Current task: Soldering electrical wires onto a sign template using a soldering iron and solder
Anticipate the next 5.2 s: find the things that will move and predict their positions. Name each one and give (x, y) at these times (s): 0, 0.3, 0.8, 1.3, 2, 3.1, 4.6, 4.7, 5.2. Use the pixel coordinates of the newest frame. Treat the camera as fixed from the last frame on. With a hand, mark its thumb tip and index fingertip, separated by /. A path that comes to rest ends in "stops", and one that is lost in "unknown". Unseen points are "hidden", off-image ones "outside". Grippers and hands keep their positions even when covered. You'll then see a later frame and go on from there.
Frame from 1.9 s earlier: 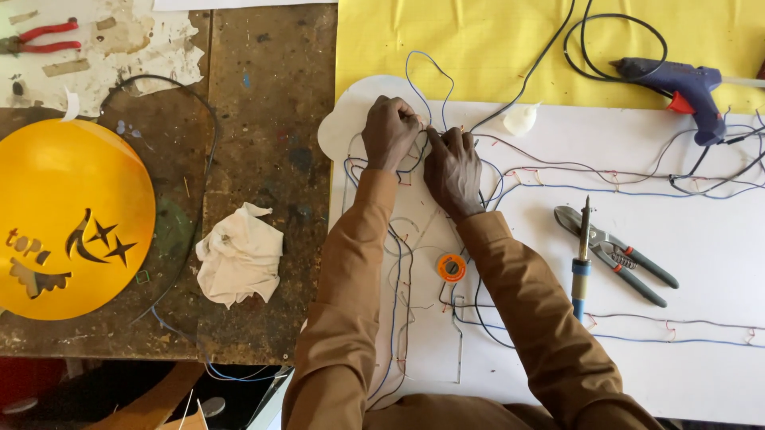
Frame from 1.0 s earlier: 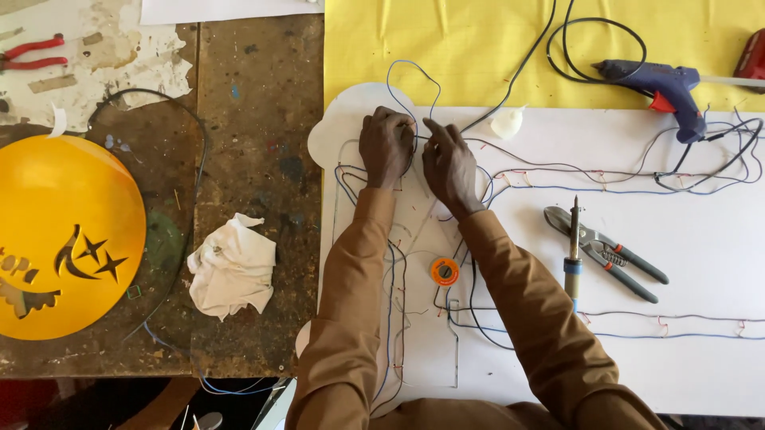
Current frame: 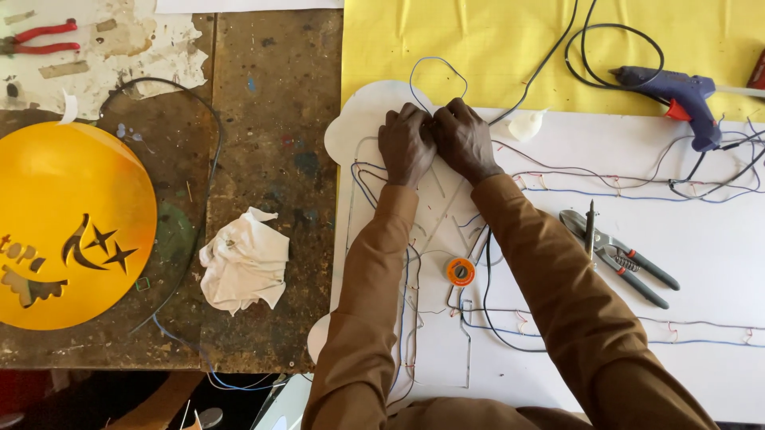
soldering iron with blue handle: (589, 254) (589, 254) (589, 254) (589, 254) (589, 254) (595, 281) (523, 188) (523, 173) (492, 158)
left hand: (428, 126)/(429, 125) (430, 126)/(429, 127) (425, 127)/(425, 125) (421, 125)/(426, 121) (407, 144)/(412, 119) (429, 321)/(434, 309) (400, 139)/(393, 153) (405, 120)/(398, 153) (422, 120)/(430, 115)
right hand: (432, 120)/(439, 122) (437, 118)/(441, 123) (444, 113)/(446, 114) (439, 163)/(436, 163) (481, 229)/(473, 222) (583, 301)/(587, 297) (503, 243)/(504, 235) (507, 232)/(513, 192) (499, 196)/(500, 171)

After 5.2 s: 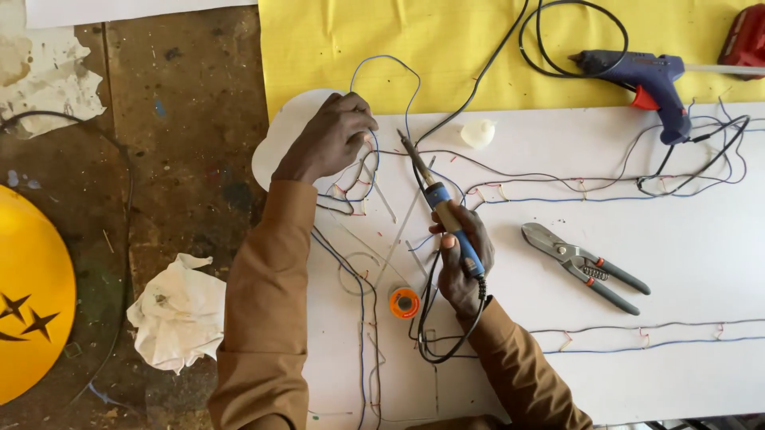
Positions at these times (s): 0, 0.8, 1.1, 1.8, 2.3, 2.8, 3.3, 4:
soldering iron with blue handle: (436, 195) (454, 181) (437, 179) (430, 175) stops
right hand: (448, 240)/(450, 204) (469, 210)/(468, 189) (451, 196)/(450, 181) (449, 193)/(445, 178) (443, 194)/(441, 179) (441, 192)/(439, 177) (445, 191)/(443, 176) (448, 189)/(446, 174)

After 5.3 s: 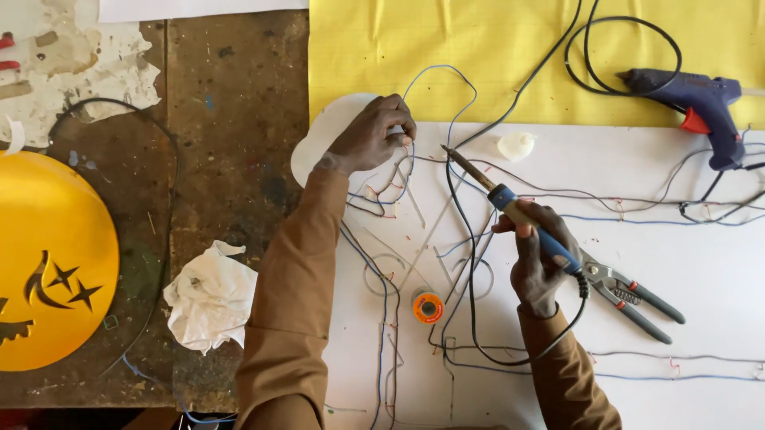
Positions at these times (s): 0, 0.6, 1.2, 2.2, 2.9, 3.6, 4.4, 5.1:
soldering iron with blue handle: (502, 197) (567, 287) (567, 297) stops
thin blue wire loop: (447, 66) (452, 74) (444, 78) (428, 78) (421, 82) (394, 98) stops
left hand: (411, 143)/(409, 142) (407, 143)/(409, 142) (408, 151)/(408, 147) (400, 156)/(401, 154) (403, 153)/(398, 155) (395, 170)/(396, 169) (401, 170)/(398, 171) (400, 178)/(397, 168)
right hand: (523, 223)/(516, 203) (550, 324)/(561, 305) (473, 213)/(470, 199) (414, 161)/(417, 157) (410, 164)/(416, 163) (407, 170)/(409, 168) stops

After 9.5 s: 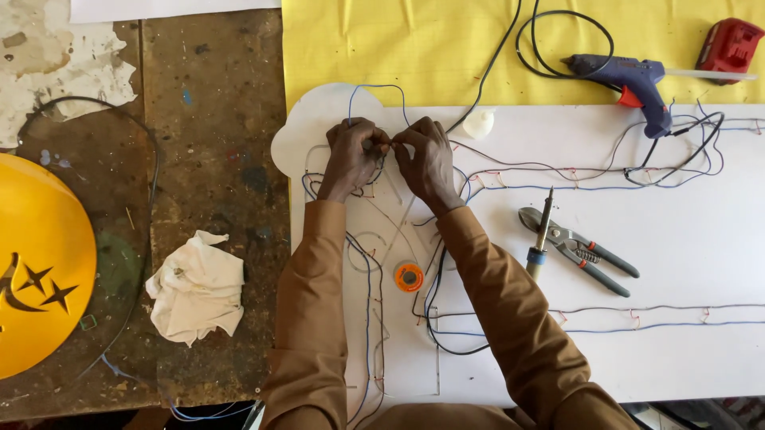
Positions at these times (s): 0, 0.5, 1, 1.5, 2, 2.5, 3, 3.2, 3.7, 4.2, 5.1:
thin blue wire loop: (379, 85) (381, 86) (379, 86) (382, 85) (384, 84) (384, 85) (383, 85) (378, 87) (400, 53) (392, 57) (389, 59)
left hand: (390, 146)/(389, 145) (391, 145)/(390, 144) (389, 146)/(389, 146) (390, 150)/(390, 146) (390, 149)/(391, 142) (391, 144)/(392, 141) (388, 140)/(392, 138) (388, 141)/(393, 136) (383, 122)/(391, 128) (382, 117)/(388, 120) (383, 115)/(387, 121)

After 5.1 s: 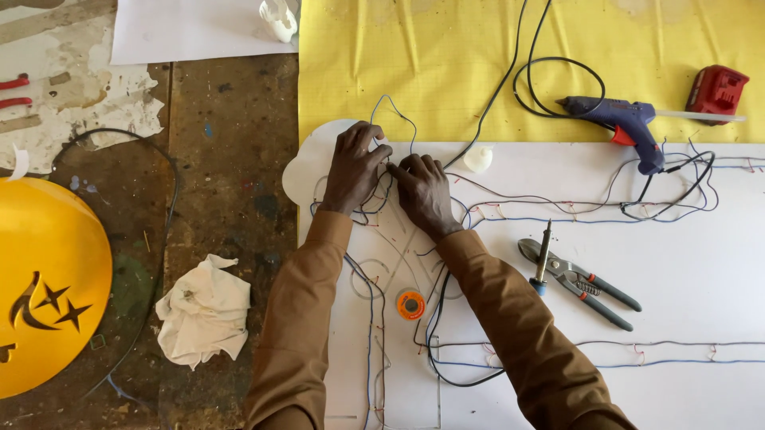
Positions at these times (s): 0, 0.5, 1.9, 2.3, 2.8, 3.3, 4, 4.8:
thin blue wire loop: (390, 100) (402, 100) (410, 91) (408, 89) (397, 95) (396, 97) (377, 111) (377, 111)
left hand: (383, 151)/(386, 156) (397, 154)/(378, 130) (389, 161)/(391, 158) stops
right hand: (399, 170)/(388, 168) (390, 152)/(390, 150) (392, 143)/(394, 139) (392, 145)/(393, 140) (390, 161)/(391, 154) (394, 158)/(391, 156) (391, 155)/(389, 155) (392, 161)/(394, 152)

